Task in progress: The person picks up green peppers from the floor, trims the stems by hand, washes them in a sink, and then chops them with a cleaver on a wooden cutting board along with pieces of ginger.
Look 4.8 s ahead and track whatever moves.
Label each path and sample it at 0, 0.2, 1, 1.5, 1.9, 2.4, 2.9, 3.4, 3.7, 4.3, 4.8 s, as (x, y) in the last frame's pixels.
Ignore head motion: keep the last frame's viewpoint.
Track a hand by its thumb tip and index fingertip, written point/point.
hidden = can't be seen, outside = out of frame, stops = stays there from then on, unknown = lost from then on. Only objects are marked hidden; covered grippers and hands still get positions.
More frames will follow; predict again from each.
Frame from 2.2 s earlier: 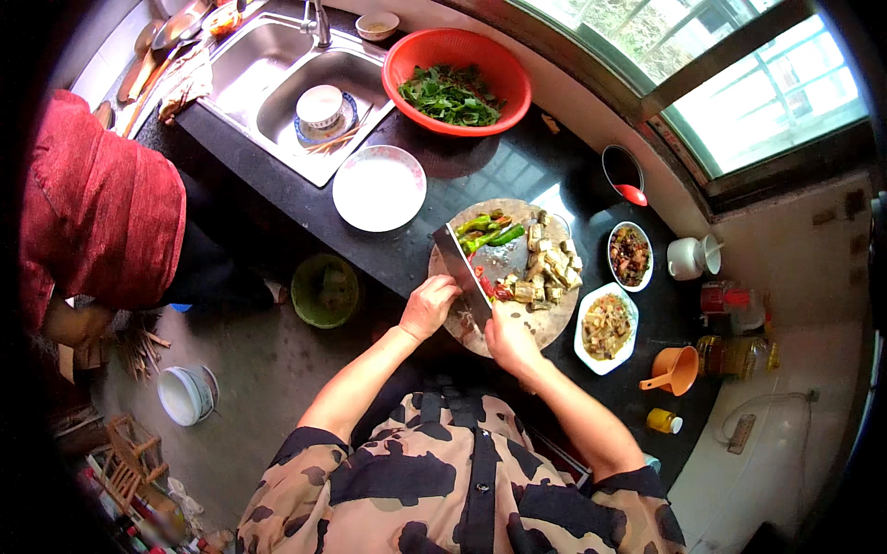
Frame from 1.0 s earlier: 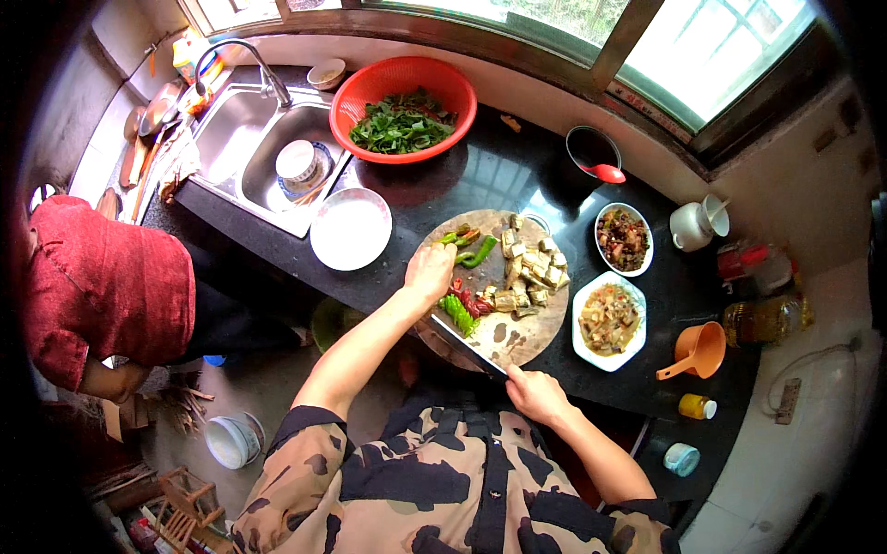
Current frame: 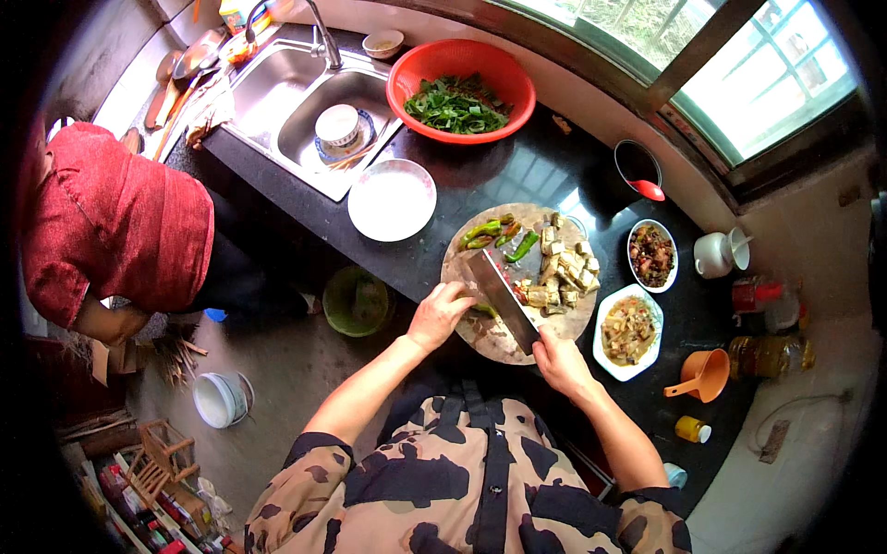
steel cleaver: (502, 299) (494, 294) (486, 290) (480, 280) (482, 285) (480, 280) (478, 268) (476, 267) (475, 269) (467, 299) (486, 297)
long green pepper: (482, 230) (482, 230) (482, 230) (482, 230) (482, 230) (482, 230) (482, 230) (482, 230) (482, 230) (489, 227) (456, 209)
left hand: (464, 309)/(468, 300) (471, 302)/(472, 296) (474, 301)/(475, 298) (473, 302)/(475, 298) (470, 300)/(472, 295) (468, 299)/(470, 296) (467, 299)/(469, 295) (471, 302)/(474, 296) (445, 285)/(448, 280) (482, 222)/(487, 211) (460, 193)/(468, 180)
right hand: (537, 346)/(542, 340) (531, 340)/(536, 334) (517, 337)/(523, 329) (510, 333)/(516, 326) (508, 336)/(515, 330) (510, 319)/(515, 311) (505, 312)/(512, 306) (499, 321)/(507, 316) (506, 320)/(513, 314) (503, 348)/(509, 342) (524, 339)/(529, 333)

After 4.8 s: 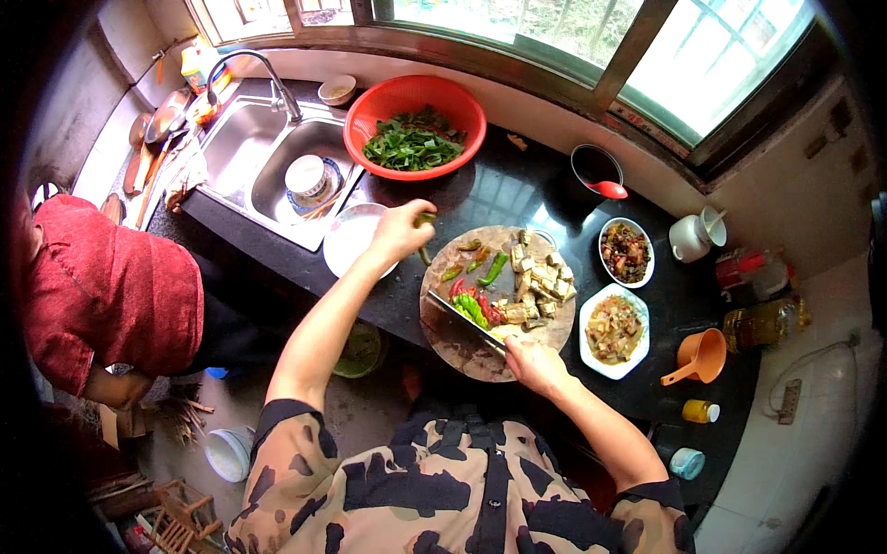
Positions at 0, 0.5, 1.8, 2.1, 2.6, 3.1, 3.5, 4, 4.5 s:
steel cleaver: (466, 323) (464, 301) (451, 294) (450, 297) (452, 296) (457, 298) (454, 291) stops
long green pepper: (423, 244) (453, 325) (460, 319) (460, 321) (459, 325) (458, 328) hidden hidden hidden
left hand: (423, 228)/(429, 214) (441, 328)/(438, 317) (445, 319)/(447, 314) stops
right hand: (509, 356)/(513, 349) (505, 337)/(510, 331) (482, 330)/(488, 326) (480, 345)/(484, 336) (479, 341)/(483, 335) (482, 334)/(488, 329) stops

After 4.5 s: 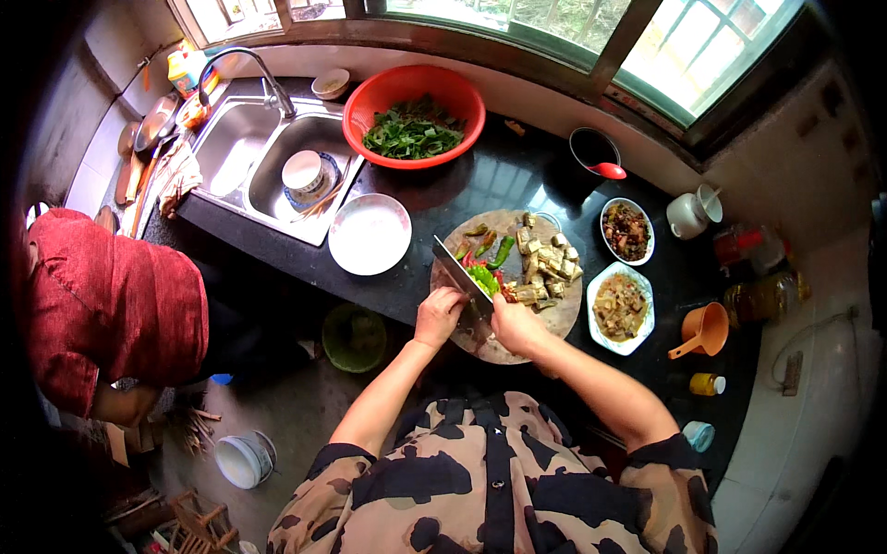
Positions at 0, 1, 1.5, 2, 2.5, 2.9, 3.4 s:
steel cleaver: (463, 276) (480, 334) (488, 305) (465, 292) (461, 289) stops
small yellow-green pepper: (462, 252) (473, 246) (451, 282) (461, 306) hidden hidden hidden
left hand: (462, 303)/(462, 300) (465, 253)/(467, 240) (441, 282)/(441, 274) (452, 305)/(453, 303) stops
right hand: (495, 315)/(501, 308) (527, 367)/(531, 359) (520, 346)/(524, 340) (505, 331)/(509, 324) (494, 334)/(501, 327) (486, 331)/(493, 324) (486, 331)/(493, 324)

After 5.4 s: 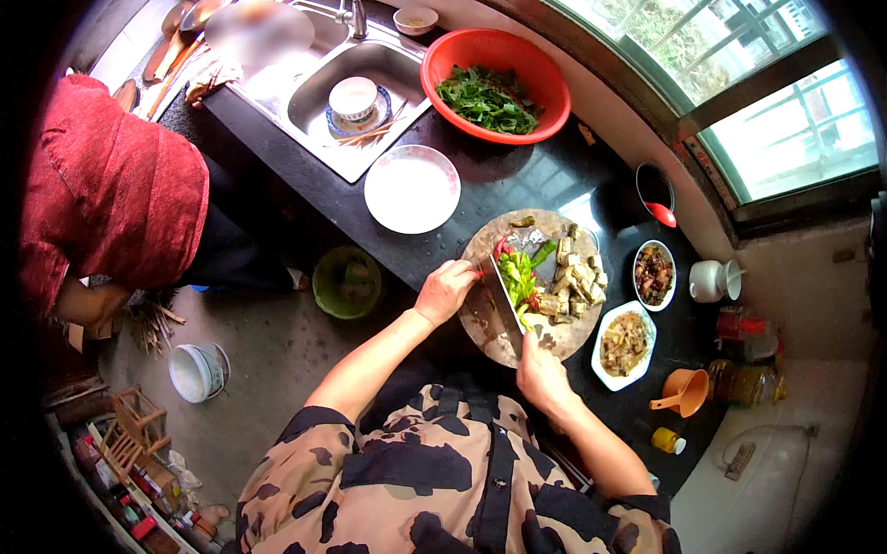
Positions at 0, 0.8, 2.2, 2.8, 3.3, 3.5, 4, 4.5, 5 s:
steel cleaver: (504, 302) (497, 277) (494, 275) (520, 272) (548, 342) (545, 335) (542, 317) (550, 329) (502, 306)
dark green pepper: (543, 253) (543, 253) (543, 253) (543, 253) (544, 245) (537, 247) (473, 244) (462, 282) (425, 288)
left hand: (470, 282)/(476, 277) (473, 286)/(477, 282) (473, 287)/(476, 283) (485, 282)/(488, 278) (541, 249)/(544, 235) (545, 234)/(541, 221) (455, 239)/(459, 225) (448, 286)/(450, 273) (409, 294)/(411, 282)
right hand: (527, 359)/(530, 346) (513, 331)/(520, 317) (510, 329)/(517, 317) (523, 328)/(535, 311) (558, 398)/(563, 380) (551, 391)/(556, 374) (547, 374)/(553, 356) (567, 384)/(570, 365) (537, 352)/(534, 335)

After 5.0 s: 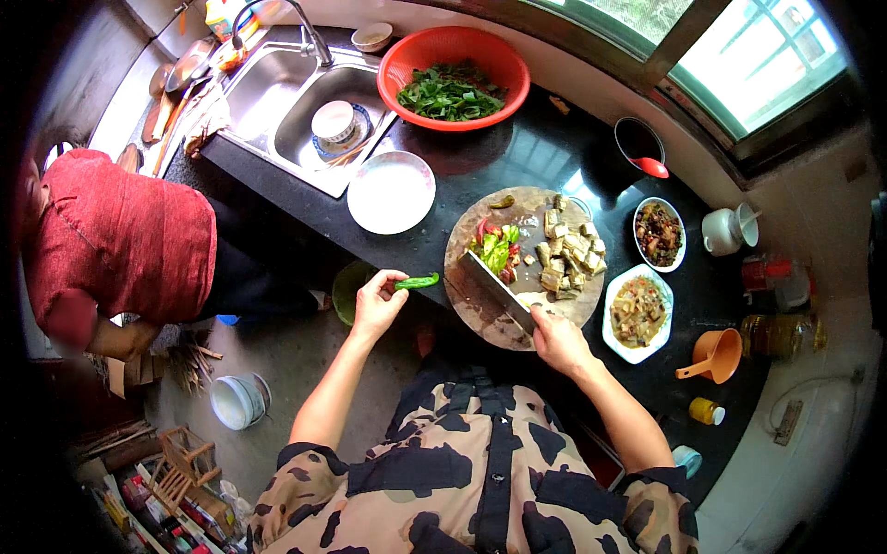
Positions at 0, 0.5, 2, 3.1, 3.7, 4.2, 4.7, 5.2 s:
steel cleaver: (498, 291) (504, 284) (479, 279) (481, 284) (497, 285) (499, 280) (494, 317) (505, 281)
dark green pepper: (416, 283) (476, 285) (474, 289) hidden (477, 281) (485, 281) hidden hidden
small olive-green pepper: (502, 202) (502, 202) (502, 202) (502, 202) (502, 202) (502, 202) (511, 200) (462, 243)
left hand: (404, 292)/(404, 280) (458, 290)/(460, 282) (467, 288)/(468, 285) (467, 289)/(469, 285) (468, 287)/(467, 280) (478, 284)/(478, 279) (511, 203)/(513, 198) (452, 243)/(454, 240)
right hand: (540, 333)/(535, 315) (544, 332)/(542, 317) (513, 331)/(514, 319) (515, 337)/(517, 324) (531, 337)/(533, 321) (524, 333)/(528, 320) (537, 362)/(536, 350) (542, 328)/(541, 315)

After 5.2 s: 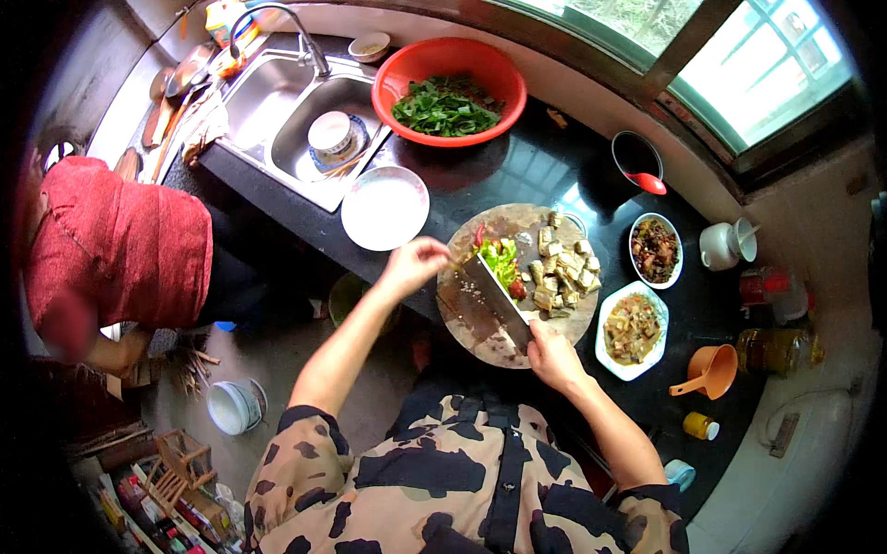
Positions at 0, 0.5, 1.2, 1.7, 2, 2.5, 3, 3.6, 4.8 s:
steel cleaver: (498, 299) (484, 305) (474, 290) (478, 299) (465, 280) (474, 293) (506, 270) (498, 243) (497, 323)
small olive-green pepper: (455, 262) (465, 302) (466, 298) (465, 302) hidden hidden hidden hidden hidden
left hand: (445, 261)/(446, 257) (460, 303)/(461, 298) (464, 301)/(464, 296) (463, 300)/(463, 297) (464, 303)/(465, 298) (463, 303)/(463, 300) (473, 294)/(470, 294) (419, 296)/(420, 290) (331, 382)/(330, 371)
right hand: (534, 346)/(534, 333) (526, 351)/(526, 338) (501, 344)/(504, 330) (510, 354)/(512, 340) (492, 335)/(495, 323) (504, 346)/(508, 330) (528, 326)/(533, 306) (544, 292)/(538, 273) (539, 358)/(544, 337)

